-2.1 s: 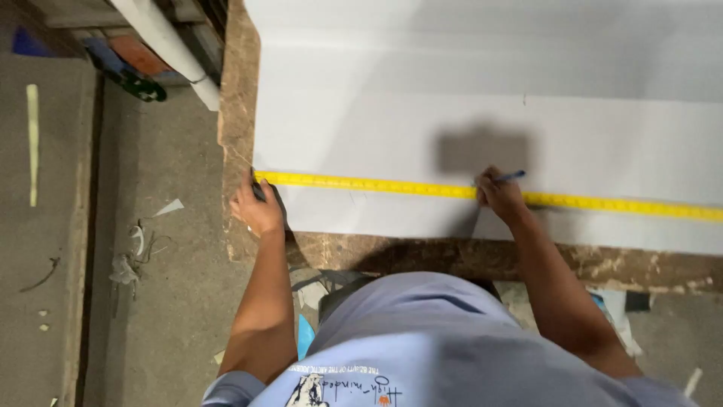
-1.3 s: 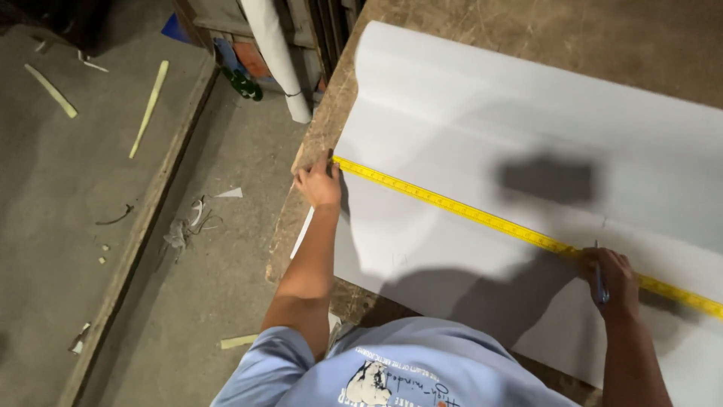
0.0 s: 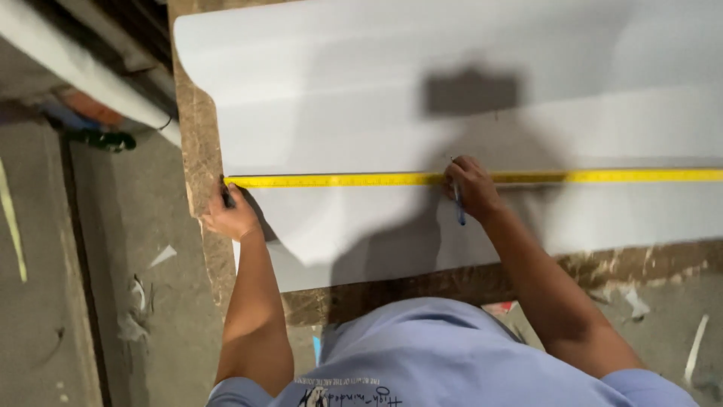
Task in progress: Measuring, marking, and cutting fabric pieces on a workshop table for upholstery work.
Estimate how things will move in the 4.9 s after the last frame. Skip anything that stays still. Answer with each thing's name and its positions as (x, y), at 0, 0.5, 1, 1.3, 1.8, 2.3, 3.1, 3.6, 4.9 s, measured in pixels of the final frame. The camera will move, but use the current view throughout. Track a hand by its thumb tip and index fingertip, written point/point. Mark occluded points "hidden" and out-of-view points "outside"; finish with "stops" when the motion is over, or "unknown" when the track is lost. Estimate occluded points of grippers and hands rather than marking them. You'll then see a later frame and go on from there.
yellow ruler: (497, 177) (481, 361) (463, 351) (464, 339) (462, 319) (452, 273) (470, 282) (478, 288) (485, 128)
blue pen: (458, 198) (499, 386) (478, 370) (481, 360) (503, 344) (469, 121) (479, 142) (496, 249) (526, 129)
left hand: (231, 185)/(216, 180) (430, 198)/(425, 163) (451, 229)/(447, 186) (448, 224)/(447, 184) (448, 223)/(446, 183) (444, 223)/(442, 184) (454, 222)/(453, 177) (466, 222)/(458, 177) (305, 157)/(251, 162)
right hand: (447, 185)/(450, 180) (477, 343)/(483, 351) (462, 334)/(468, 346) (464, 324)/(472, 336) (501, 316)/(496, 318) (445, 116)/(445, 127) (464, 133)/(464, 127) (482, 239)/(485, 242) (519, 126)/(511, 115)

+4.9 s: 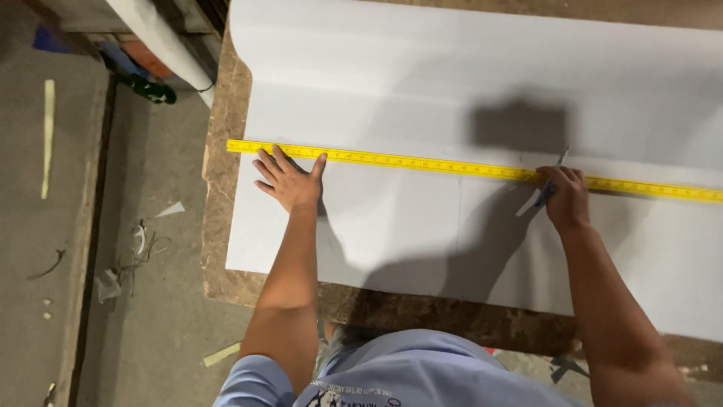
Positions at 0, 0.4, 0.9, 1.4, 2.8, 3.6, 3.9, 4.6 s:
yellow ruler: (508, 173) (497, 168) (480, 166) (473, 164) (695, 298) (720, 305) outside outside
blue pen: (550, 184) (555, 182) (423, 137) (339, 139) hidden outside (674, 274) (696, 291)
left hand: (326, 156)/(273, 148) (326, 155)/(272, 147) (332, 154)/(276, 148) (333, 156)/(278, 146) (524, 302)/(501, 267) (515, 295)/(493, 262) stops
right hand: (545, 180)/(539, 167) (551, 179)/(543, 164) (415, 146)/(416, 125) (326, 142)/(325, 138) outside outside (659, 266)/(654, 256) (664, 282)/(665, 273)

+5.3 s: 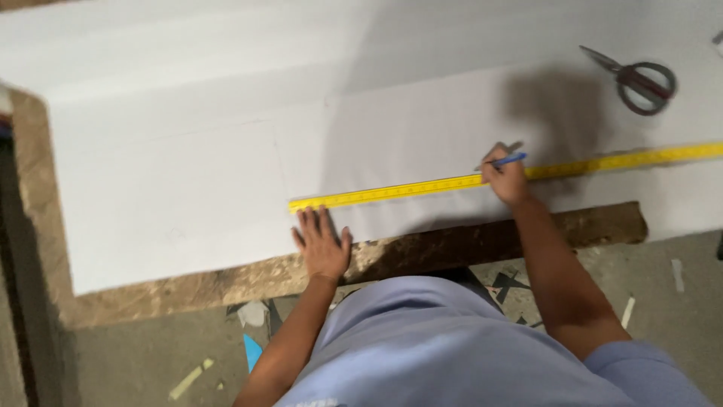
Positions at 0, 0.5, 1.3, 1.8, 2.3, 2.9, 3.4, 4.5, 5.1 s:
yellow ruler: (537, 173) (536, 173) (554, 173) (517, 131) (496, 101) (497, 93) (498, 98) (515, 92) (516, 96)
blue pen: (503, 162) (665, 178) (709, 149) (649, 118) (608, 83) (502, 81) (460, 91) (646, 88) (640, 85)
left hand: (349, 230)/(323, 206) (341, 231)/(318, 206) (346, 205)/(321, 212) (354, 164)/(313, 169) (342, 131)/(302, 139) (346, 132)/(305, 138) (345, 136)/(303, 140) (343, 132)/(303, 138) (339, 138)/(302, 142)
right hand: (482, 164)/(481, 164) (629, 167)/(626, 170) (676, 153)/(678, 156) (627, 109)/(626, 103) (593, 86)/(591, 78) (477, 91)/(477, 84) (442, 98)/(441, 100) (622, 81)/(619, 85) (616, 81)/(615, 86)

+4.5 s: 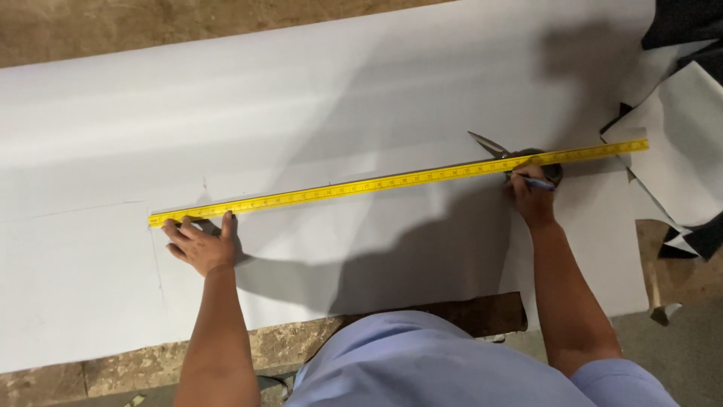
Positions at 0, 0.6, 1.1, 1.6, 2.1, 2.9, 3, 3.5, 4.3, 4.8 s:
yellow ruler: (407, 179) (412, 178) (400, 205) (95, 406) outside (273, 386) (272, 386) (269, 392) outside outside
blue pen: (534, 181) (535, 172) (507, 197) (306, 355) (341, 309) (290, 283) (283, 280) (276, 269) (269, 258) (257, 239)
left hand: (231, 211)/(186, 218) (232, 213)/(190, 218) (319, 229)/(314, 224) outside/(128, 373) outside (270, 390)/(285, 399) (269, 391)/(285, 399) (265, 396)/outside outside outside
right hand: (513, 171)/(513, 173) (514, 165)/(513, 169) (481, 205)/(494, 179) (273, 364)/(260, 342) (313, 307)/(306, 304) (271, 286)/(261, 280) (260, 286)/(255, 281) (259, 276)/(255, 272) (256, 272)/(251, 271) (249, 253)/(252, 257)

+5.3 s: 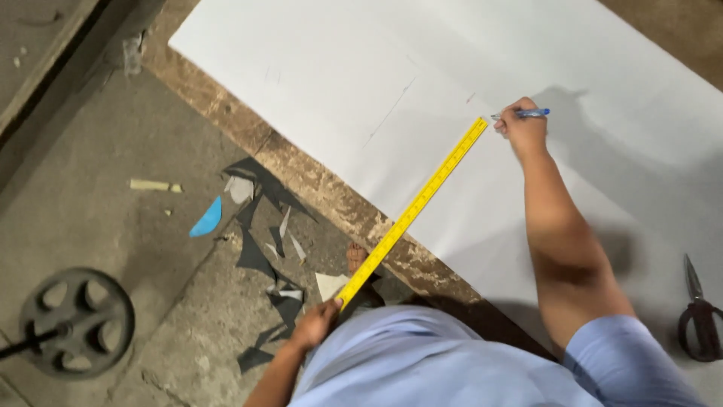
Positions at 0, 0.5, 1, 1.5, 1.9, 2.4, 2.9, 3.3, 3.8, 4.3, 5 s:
yellow ruler: (348, 292) (366, 295) (475, 405) outside outside outside (491, 406) outside outside (454, 373) (532, 219)
blue pen: (524, 114) (564, 139) (700, 328) outside outside (658, 290) (646, 289) (640, 291) (680, 242) (682, 287) (625, 303)
dark-handled scissors: (699, 313) (699, 313) (711, 318) outside outside stops
left hand: (339, 299)/(341, 316) (349, 315)/(343, 335) outside outside outside outside outside outside outside (451, 386)/(447, 397) (515, 201)/(541, 213)
right hand: (506, 115)/(504, 114) (554, 127)/(551, 126) (670, 312)/(714, 313) outside (696, 310)/(687, 310) (631, 292)/(629, 291) (624, 294)/(623, 293) (620, 296)/(618, 296) (659, 239)/(655, 243) (666, 275)/(661, 270) (597, 296)/(627, 263)

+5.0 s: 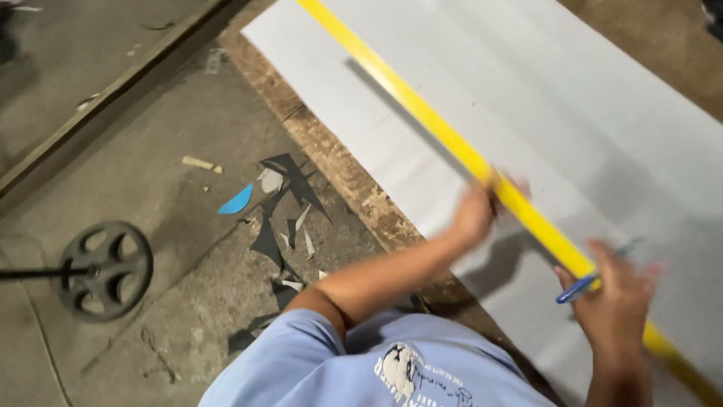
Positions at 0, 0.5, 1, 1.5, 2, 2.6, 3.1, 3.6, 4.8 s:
yellow ruler: (503, 192) (518, 271) (516, 256) (519, 246) (512, 233) (519, 243) (545, 243) (573, 217) (550, 173)
blue pen: (585, 283) (558, 340) (633, 400) (666, 375) (432, 119) (593, 305) (647, 374) (673, 336) (455, 67)
left hand: (486, 170)/(511, 187) (432, 163)/(402, 131) (434, 163)/(401, 128) (436, 160)/(402, 125) (439, 169)/(406, 132) (438, 163)/(404, 129) (449, 144)/(417, 112) (469, 121)/(436, 89) (477, 118)/(444, 90)
right hand: (560, 276)/(590, 243) (551, 322)/(562, 311) (619, 379)/(649, 388) (675, 358)/(672, 353) (422, 115)/(418, 108) (569, 293)/(570, 284) (635, 361)/(651, 358) (663, 326)/(678, 317) (444, 63)/(443, 62)

